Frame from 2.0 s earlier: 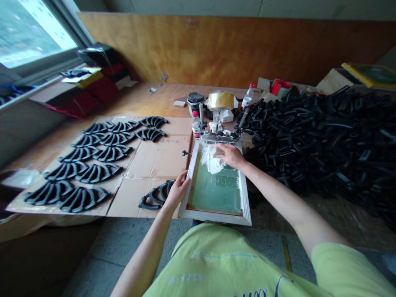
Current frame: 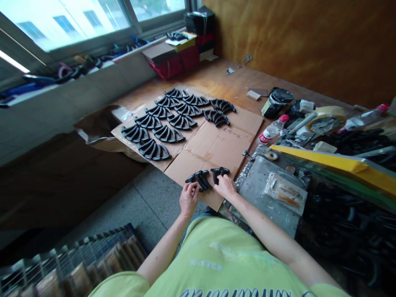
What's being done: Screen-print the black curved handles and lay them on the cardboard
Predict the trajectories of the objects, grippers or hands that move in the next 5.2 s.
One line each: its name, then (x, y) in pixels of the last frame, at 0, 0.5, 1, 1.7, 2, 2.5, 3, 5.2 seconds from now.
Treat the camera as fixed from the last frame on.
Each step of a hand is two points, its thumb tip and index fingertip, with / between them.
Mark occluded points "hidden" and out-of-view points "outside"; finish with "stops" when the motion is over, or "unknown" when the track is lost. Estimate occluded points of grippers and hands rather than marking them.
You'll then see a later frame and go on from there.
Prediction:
black curved handle: (192, 180) (187, 180) (186, 181) (192, 172) (192, 170) (195, 160) (200, 122) hidden
bunch of black curved handles: (210, 177) (209, 177) (209, 177) (210, 172) (210, 171) (211, 162) (212, 126) (227, 138)
left hand: (198, 187)/(197, 184) (200, 184)/(198, 180) (201, 185)/(199, 181) (202, 178)/(201, 171) (206, 183)/(203, 174) (214, 180)/(210, 171) (212, 139)/(208, 133) (227, 170)/(222, 163)
right hand: (217, 185)/(218, 180) (217, 185)/(218, 179) (219, 185)/(220, 180) (217, 182)/(215, 180) (217, 183)/(215, 178) (217, 180)/(216, 176) (230, 178)/(228, 173) (359, 257)/(364, 256)

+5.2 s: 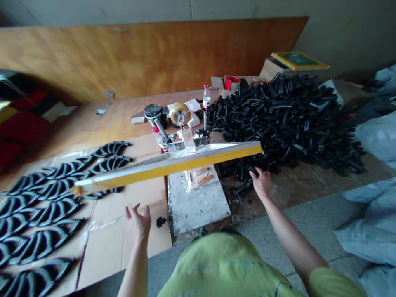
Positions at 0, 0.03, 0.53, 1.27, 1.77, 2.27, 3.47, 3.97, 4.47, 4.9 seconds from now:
screen printing frame: (179, 163) (179, 163) (179, 163) (200, 191) (199, 191) (200, 190) (195, 148) (195, 148) (200, 181) (201, 189)
small squeegee: (188, 138) (188, 138) (188, 138) (190, 151) (192, 176) (191, 182) (178, 145) (178, 145) (178, 145) (179, 171)
black curved handle: hidden hidden (198, 177) hidden hidden hidden hidden (148, 216) stops
left hand: (148, 204)/(141, 203) (148, 204)/(141, 203) (156, 187)/(152, 183) (170, 201)/(166, 193) (172, 200)/(170, 195) (171, 200)/(170, 194) unknown
right hand: (252, 172)/(255, 168) (252, 172)/(254, 168) (201, 178)/(195, 177) (199, 155)/(194, 145) (201, 175)/(197, 178) (199, 178)/(194, 180) (231, 172)/(224, 171) (201, 178)/(197, 177) unknown

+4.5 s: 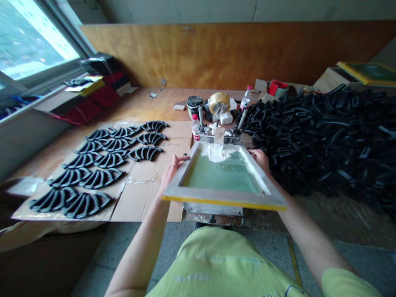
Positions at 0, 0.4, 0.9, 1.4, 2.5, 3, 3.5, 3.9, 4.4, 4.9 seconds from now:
screen printing frame: (222, 173) (218, 182) (218, 183) (222, 174) (227, 144) (227, 144) (221, 178) (218, 182) (218, 182) (220, 172)
small squeegee: (219, 135) (214, 153) (215, 168) (218, 132) (218, 132) (218, 132) (218, 132) (214, 153) (214, 165) (221, 132)
left hand: (179, 157)/(190, 159) (193, 180)/(191, 174) (192, 180)/(192, 176) (179, 156)/(188, 156) unknown

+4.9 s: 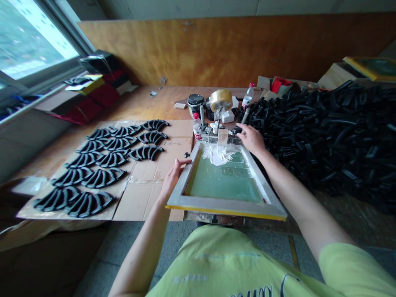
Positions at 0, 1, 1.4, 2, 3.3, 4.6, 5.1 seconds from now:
screen printing frame: (222, 173) (230, 144) (230, 144) (224, 174) (221, 183) (229, 142) (229, 142)
small squeegee: (223, 138) (223, 138) (223, 138) (223, 138) (220, 141) (220, 130) (220, 130)
black curved handle: hidden hidden (251, 164) hidden hidden (155, 200) (152, 202)
right hand: (239, 137)/(238, 128) (251, 170)/(246, 171) (249, 168)/(247, 163) unknown

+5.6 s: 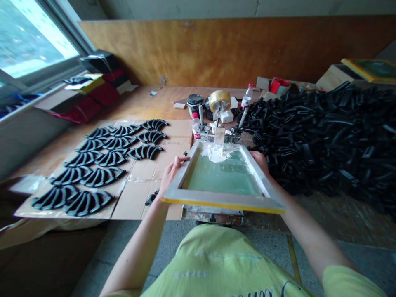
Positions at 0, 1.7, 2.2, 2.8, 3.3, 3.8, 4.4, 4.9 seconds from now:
screen printing frame: (222, 175) (230, 141) stops
black curved handle: (162, 194) (162, 194) (162, 194) (162, 194) (162, 194) (162, 194) (153, 194) (155, 189)
black curved handle: (150, 199) (150, 199) (150, 199) (150, 199) (150, 199) (143, 198) (133, 199) (135, 192)
black curved handle: hidden (221, 167) (199, 183) (147, 208) (147, 204) (145, 204) (142, 205) (142, 199)
black curved handle: hidden hidden hidden hidden (235, 163) (223, 165) stops
left hand: (180, 158)/(189, 161) (176, 137)/(188, 139) (203, 184)/(210, 188) (151, 207)/(159, 211) (151, 206)/(155, 213) (156, 204)/(155, 200) (156, 203)/(158, 201) (163, 200)/(157, 193)
right hand: (248, 154)/(243, 158) (241, 152)/(241, 148) (210, 187)/(209, 187) (240, 174)/(248, 179) (239, 169)/(235, 164) (205, 175)/(201, 175) (170, 188)/(174, 193) (170, 192)/(172, 188)

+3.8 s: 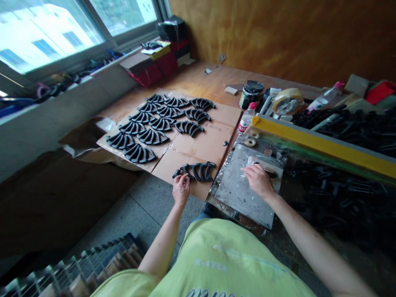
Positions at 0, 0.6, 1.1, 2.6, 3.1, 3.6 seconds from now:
screen printing frame: (316, 148) (316, 148) (316, 148) (316, 148) (316, 148) (264, 188)
black curved handle: (210, 171) (204, 170) (206, 168) (191, 143) (200, 145) (200, 145)
black curved handle: (203, 172) (197, 171) (200, 167) (186, 141) (196, 143) (196, 143)
black curved handle: (196, 172) (189, 169) (192, 166) (182, 139) (191, 141) (191, 141)
black curved handle: (187, 172) (178, 168) (181, 163) (177, 138) (186, 141) (186, 141)
black curved handle: (179, 174) (177, 174) (179, 169) (171, 138) (181, 141) (181, 141)
left hand: (189, 178)/(188, 175) (189, 178)/(190, 177) (195, 178)/(192, 170) (191, 153)/(185, 146) (229, 139)/(230, 134) (235, 173)/(230, 164)
right hand: (245, 174)/(240, 171) (204, 170)/(205, 176) (203, 174)/(204, 170) (288, 190)/(282, 186) (294, 199)/(292, 191) (288, 155)/(295, 140)

